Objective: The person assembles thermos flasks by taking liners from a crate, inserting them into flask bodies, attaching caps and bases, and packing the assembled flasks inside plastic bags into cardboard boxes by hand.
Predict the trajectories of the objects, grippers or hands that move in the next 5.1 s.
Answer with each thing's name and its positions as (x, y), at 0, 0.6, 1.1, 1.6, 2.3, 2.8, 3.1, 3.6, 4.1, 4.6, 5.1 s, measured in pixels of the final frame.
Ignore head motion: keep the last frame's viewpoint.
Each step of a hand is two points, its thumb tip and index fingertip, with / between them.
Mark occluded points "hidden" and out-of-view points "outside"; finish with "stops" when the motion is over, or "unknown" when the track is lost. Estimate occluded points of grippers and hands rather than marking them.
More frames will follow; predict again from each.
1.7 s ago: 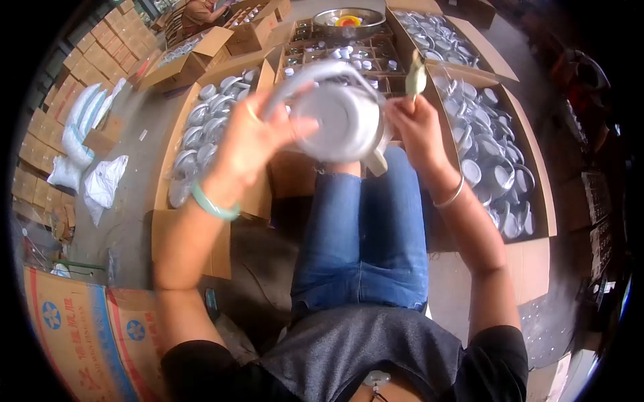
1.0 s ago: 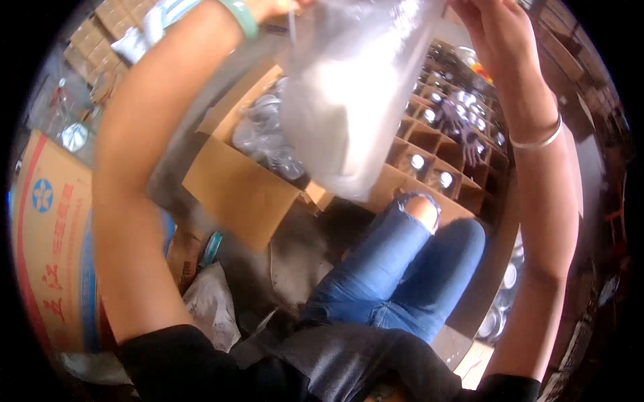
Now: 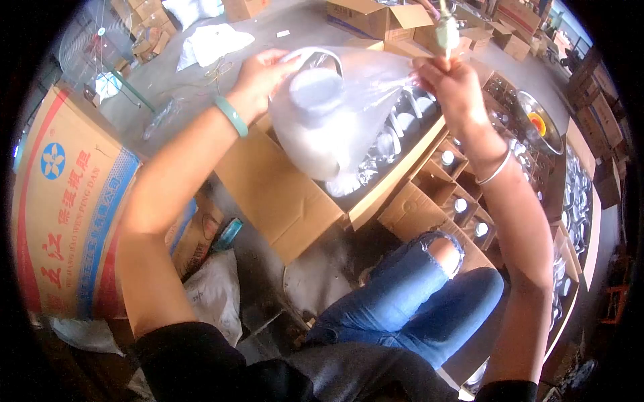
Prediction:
cream thermos flask with grey cap: (314, 126) (358, 139) (389, 125) (337, 107) (329, 108) (324, 97) (310, 130) (310, 147) stops
clear plastic bag: (335, 113) (361, 125) (393, 109) (334, 97) (321, 100) (325, 88) (305, 121) (309, 141) (316, 146) stops
green popsicle on a stick: (447, 33) (399, 33) (431, 11) (330, 2) (310, 34) (300, 51) (296, 60) (329, 116) (416, 333) outside (405, 392)
cream flask body with cartoon print and grey handle: hidden hidden (291, 133) (293, 131) (266, 97) (244, 70) (225, 73) (222, 88) (273, 84) (547, 243) (529, 325)
clear plastic bag: hidden hidden (291, 130) (290, 127) (257, 84) (230, 51) (219, 53) (212, 75) (262, 50) (559, 207) (544, 351)
grey cup-shaped flask cap: hidden hidden hidden hidden hidden hidden (211, 30) (192, 61) (246, 13) hidden (578, 344)
round grey flask base: hidden hidden hidden hidden hidden hidden (243, 126) (259, 123) (299, 151) (515, 302) hidden
left hand: (308, 58)/(299, 55) (352, 80)/(358, 62) (324, 160)/(318, 128) (282, 134)/(278, 119) (277, 99)/(274, 98) (181, 14)/(181, 14) (187, 31)/(189, 32) (188, 50)/(185, 47) (226, 11)/outside (581, 145)/(581, 86) (576, 334)/(568, 269)
right hand: (416, 64)/(434, 69) (378, 49)/(385, 53) (416, 38)/(433, 47) (329, 19)/(340, 20) (305, 27)/(311, 29) outside/(306, 6) (295, 73)/(305, 71) (326, 133)/(339, 120) (481, 293)/(503, 300) unknown

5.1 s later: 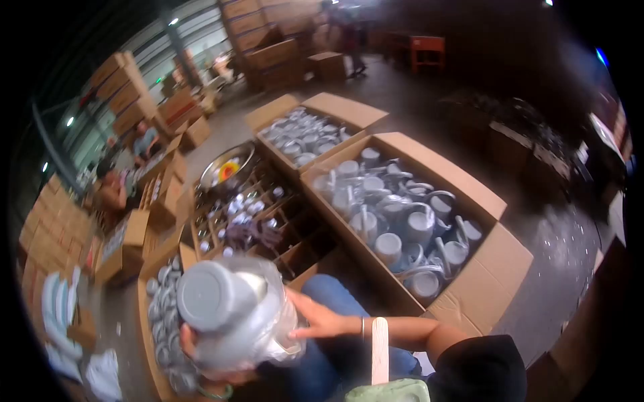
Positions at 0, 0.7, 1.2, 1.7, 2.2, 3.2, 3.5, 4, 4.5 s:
cream flask body with cartoon print and grey handle: (247, 322) (268, 302) (258, 311) (283, 330) (265, 332) (245, 334) (249, 328) (239, 333) (250, 359)
clear plastic bag: (252, 320) (278, 338) (232, 263) (247, 265) (292, 233) (253, 209) stops
grey cup-shaped flask cap: (214, 297) (221, 261) (322, 368) (309, 377) (289, 390) outside outside (318, 394) (308, 376)
round grey flask base: hidden hidden (220, 258) (248, 284) (234, 283) (197, 290) (213, 287) (177, 322) hidden
left hand: (176, 327)/(190, 291) (272, 348)/(272, 337) (201, 275)/(220, 257) (224, 275)/(244, 264) (209, 308)/(217, 286) (168, 314)/(180, 306) (177, 308)/(193, 302) (171, 325)/(191, 305) (215, 365)/(227, 347)
right hand: (291, 337)/(281, 286) (241, 282)/(217, 242) (343, 377)/(322, 389) (247, 260)/(245, 263) (291, 221)/(294, 214) (325, 341)/(322, 319) (311, 335)/(302, 310) outside/(321, 360) (321, 371)/(302, 362)

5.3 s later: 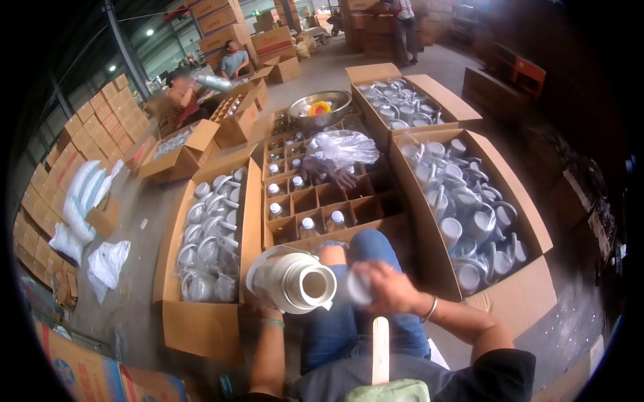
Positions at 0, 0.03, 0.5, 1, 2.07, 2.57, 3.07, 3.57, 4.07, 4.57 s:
green popsicle on a stick: (385, 391) (385, 391) (385, 391) (385, 391) (371, 321) (381, 316) (342, 142) (353, 149) (361, 159) (351, 158)
cream flask body with cartoon print and grey handle: (288, 281) (288, 281) (286, 274) (310, 236) hidden hidden hidden (332, 198) (326, 223) (310, 215)
grey cup-shaped flask cap: (354, 287) (360, 274) (337, 281) (368, 263) hidden hidden hidden hidden (328, 261) (313, 268)
round grey flask base: hidden hidden hidden (252, 216) hidden hidden hidden (342, 201) (340, 191) (356, 194)
left hand: (244, 284)/(259, 269) (243, 284)/(258, 269) (240, 276)/(254, 260) (239, 226)/(256, 210) unknown
right hand: (368, 306)/(361, 264) (368, 298)/(367, 251) (352, 302)/(339, 260) (366, 294)/(382, 244) (343, 254)/(336, 250) (353, 233)/(349, 233) (347, 172)/(342, 167) (368, 165)/(354, 165) (377, 168)/(368, 176) (371, 170)/(365, 179)

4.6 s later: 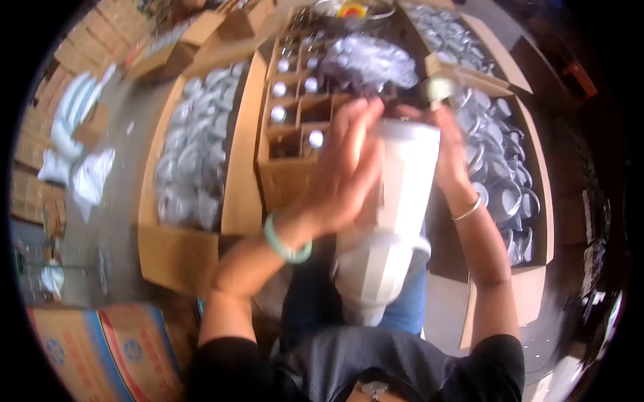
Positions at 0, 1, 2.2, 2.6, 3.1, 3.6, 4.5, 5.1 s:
green popsicle on a stick: (437, 88) (452, 35) (425, 109) (437, 104) hidden hidden (427, 31) (419, 71)
cream flask body with cartoon print and grey handle: (387, 211) (414, 128) (378, 153) (389, 161) (393, 179) stops
round grey flask base: (404, 131) (379, 124) (343, 106) stops
silver glass flask liner: hidden hidden (308, 147) (314, 131) (389, 47) (446, 46) (395, 127) (394, 141)
left hand: (366, 135)/(368, 106) (355, 116)/(380, 79) (325, 147)/(318, 133) (315, 133)/(303, 117) (262, 55)/(277, 60) (372, 107)/(377, 89) (376, 123)/(348, 83) (351, 108)/(361, 105)
right hand: (443, 111)/(430, 120) (434, 85)/(418, 92) (434, 129)/(424, 131) (438, 131)/(429, 136) (469, 92)/(457, 83) (466, 27)/(451, 16) (425, 78)/(417, 91) (429, 105)/(420, 118)

